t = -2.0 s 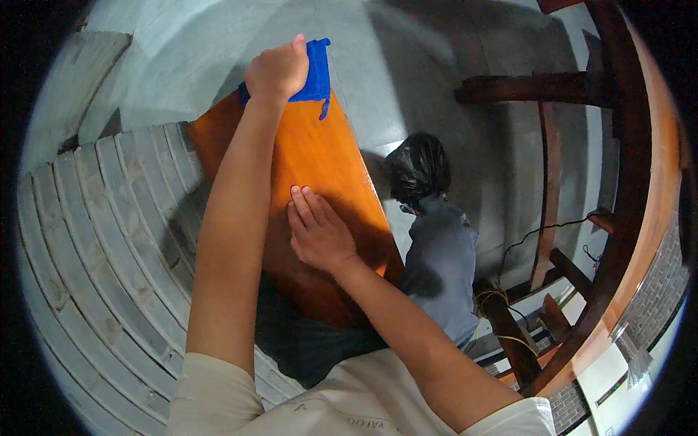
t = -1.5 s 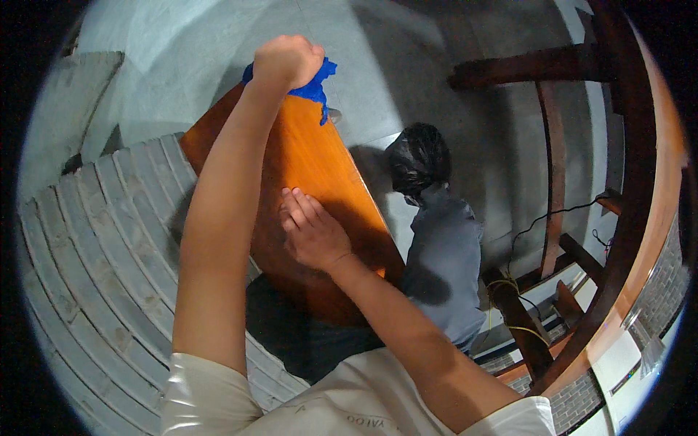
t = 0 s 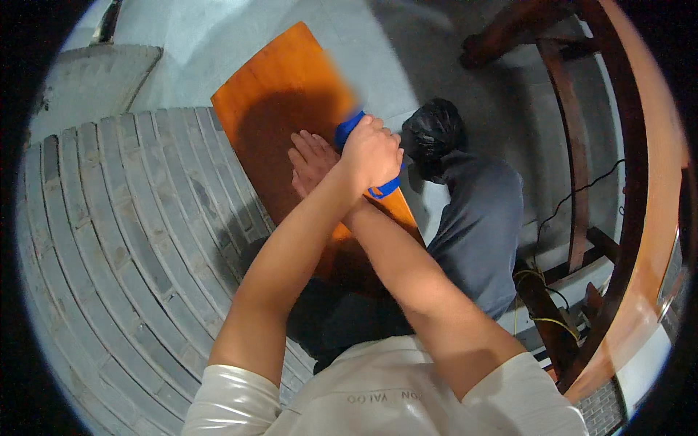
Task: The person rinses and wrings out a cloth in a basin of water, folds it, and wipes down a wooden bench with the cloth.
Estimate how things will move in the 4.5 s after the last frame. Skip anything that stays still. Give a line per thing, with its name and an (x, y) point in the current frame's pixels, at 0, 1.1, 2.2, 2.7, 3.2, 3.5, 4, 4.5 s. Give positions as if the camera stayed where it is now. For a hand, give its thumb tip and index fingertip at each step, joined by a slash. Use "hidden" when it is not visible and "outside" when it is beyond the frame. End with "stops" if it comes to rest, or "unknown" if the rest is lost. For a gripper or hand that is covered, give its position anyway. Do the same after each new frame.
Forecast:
blue cloth: (358, 142) (415, 83) (253, 11) (243, 8) (249, 38) (265, 67) (304, 144) (290, 140)
left hand: (403, 159)/(389, 154) (343, 88)/(319, 71) (245, 114)/(230, 100) (243, 124)/(226, 109) (239, 135)/(224, 120) (243, 137)/(227, 122) (242, 145)/(226, 129) (237, 143)/(223, 128)
right hand: (302, 177)/(297, 154) (416, 79)/(437, 82) (246, 5)/(273, 8) (236, 2)/outside (243, 35)/(269, 34) (261, 64)/(284, 63) (297, 144)/(323, 127) (284, 137)/(306, 118)

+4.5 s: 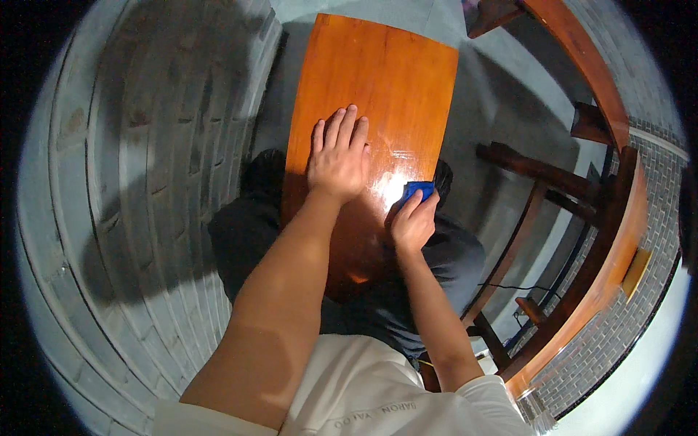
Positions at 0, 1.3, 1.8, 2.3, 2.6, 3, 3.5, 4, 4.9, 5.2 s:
blue cloth: (418, 193) (447, 49) (433, 102) (420, 137) (398, 205) (370, 291) (384, 261) (392, 291) (381, 281) (381, 252)
left hand: (371, 152)/(367, 123) (377, 149)/(374, 120) (376, 152)/(373, 125) (372, 164)/(368, 139) (368, 175)/(366, 150) (367, 173)/(366, 149) (371, 184)/(370, 160) (395, 300)/(400, 282) (402, 290)/(407, 267) (404, 266)/(413, 242)
right hand: (423, 192)/(439, 188) (451, 49)/(468, 45) (425, 114)/(445, 93) (413, 148)/(432, 125) (389, 219)/(405, 193) (355, 297)/(367, 277) (371, 266)/(380, 242) (373, 306)/(387, 288) (399, 287)/(414, 267) (402, 258)/(416, 238)

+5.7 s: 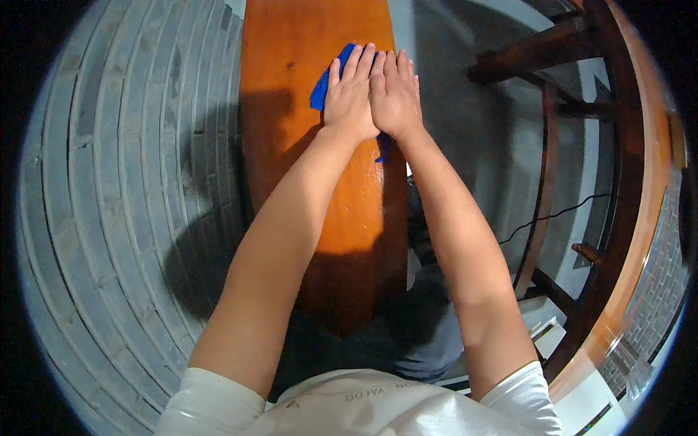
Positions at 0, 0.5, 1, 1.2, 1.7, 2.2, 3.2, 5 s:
blue cloth: (349, 85) (347, 35) (348, 40) (349, 69) (359, 169) (367, 234) (360, 143) (348, 50)
left hand: (391, 101)/(384, 57) (377, 48)/(380, 12) (373, 55)/(383, 18) (379, 83)/(387, 47) (394, 186)/(403, 147) (402, 254)/(409, 219) (399, 164)/(401, 124) (378, 72)/(385, 27)
right hand: (382, 75)/(394, 54) (380, 18)/(389, 10) (384, 35)/(390, 24) (387, 73)/(395, 53) (402, 188)/(411, 154) (405, 253)/(416, 221) (399, 152)/(412, 126) (386, 51)/(392, 47)

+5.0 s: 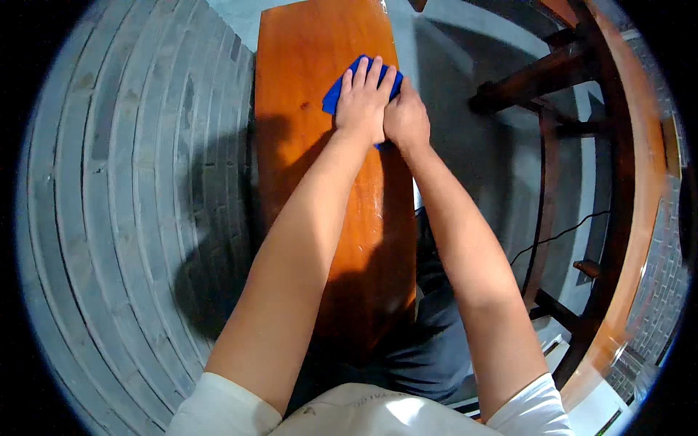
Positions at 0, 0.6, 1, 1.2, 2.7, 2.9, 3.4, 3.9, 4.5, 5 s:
blue cloth: (363, 93) (370, 202) (372, 261) (377, 277) (340, 192) (333, 164) (336, 123) (328, 103) (320, 99) (332, 189)
left hand: (391, 114)/(399, 70) (404, 220)/(406, 179) (406, 276)/(411, 243) (400, 284)/(403, 253) (345, 205)/(315, 171) (340, 181)/(308, 145) (312, 119)/(281, 88) (297, 86)/(273, 57) (314, 112)/(293, 79) (334, 202)/(313, 165)
right hand: (400, 94)/(404, 89) (409, 219)/(410, 188) (407, 280)/(412, 250) (400, 295)/(406, 267) (330, 203)/(332, 165) (323, 173)/(323, 138) (294, 112)/(295, 82) (286, 74)/(292, 50) (301, 103)/(310, 73) (326, 200)/(333, 159)

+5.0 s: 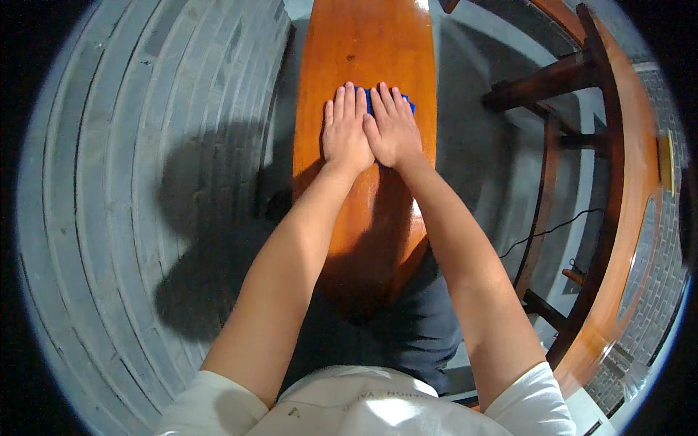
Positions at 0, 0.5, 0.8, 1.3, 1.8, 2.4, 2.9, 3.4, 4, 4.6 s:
blue cloth: (376, 113) (378, 190) (374, 216) (368, 192) (366, 127) (369, 63) (376, 64) (365, 48) (356, 182) (293, 202)
left hand: (375, 126)/(364, 91) (382, 205)/(368, 167) (379, 232)/(363, 196) (373, 206)/(356, 172) (370, 141)/(353, 107) (369, 77)/(353, 43) (355, 48)/(338, 20) (361, 62)/(345, 30) (361, 197)/(344, 160) (303, 214)/(279, 184)
right hand: (372, 119)/(381, 91) (376, 203)/(386, 167) (372, 234)/(382, 199) (363, 204)/(373, 173) (361, 134)/(372, 105) unknown

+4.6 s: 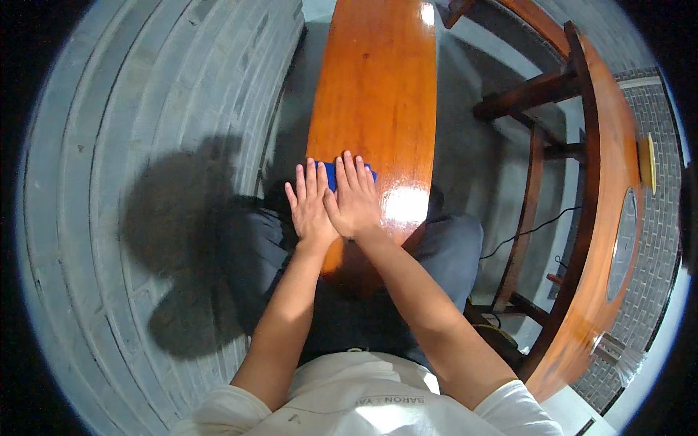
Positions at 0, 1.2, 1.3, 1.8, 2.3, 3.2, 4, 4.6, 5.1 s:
blue cloth: (339, 184) (346, 74) (344, 62) (350, 43) (355, 46) (335, 135) (340, 184) (346, 105) (351, 65)
left hand: (348, 197)/(326, 165) (350, 88)/(332, 58) (348, 77)/(332, 46) (336, 38)/(319, 19) (333, 37)/(321, 13) (343, 149)/(324, 119) (348, 199)/(327, 167) (353, 122)/(332, 87) (344, 71)/(329, 45)
right hand: (336, 196)/(350, 162) (341, 75)/(350, 54) (339, 63)/(349, 44) (327, 31)/(338, 16) (329, 25)/(338, 11) (332, 138)/(345, 110) (341, 195)/(352, 163) (342, 108)/(352, 84) (336, 60)/(347, 43)

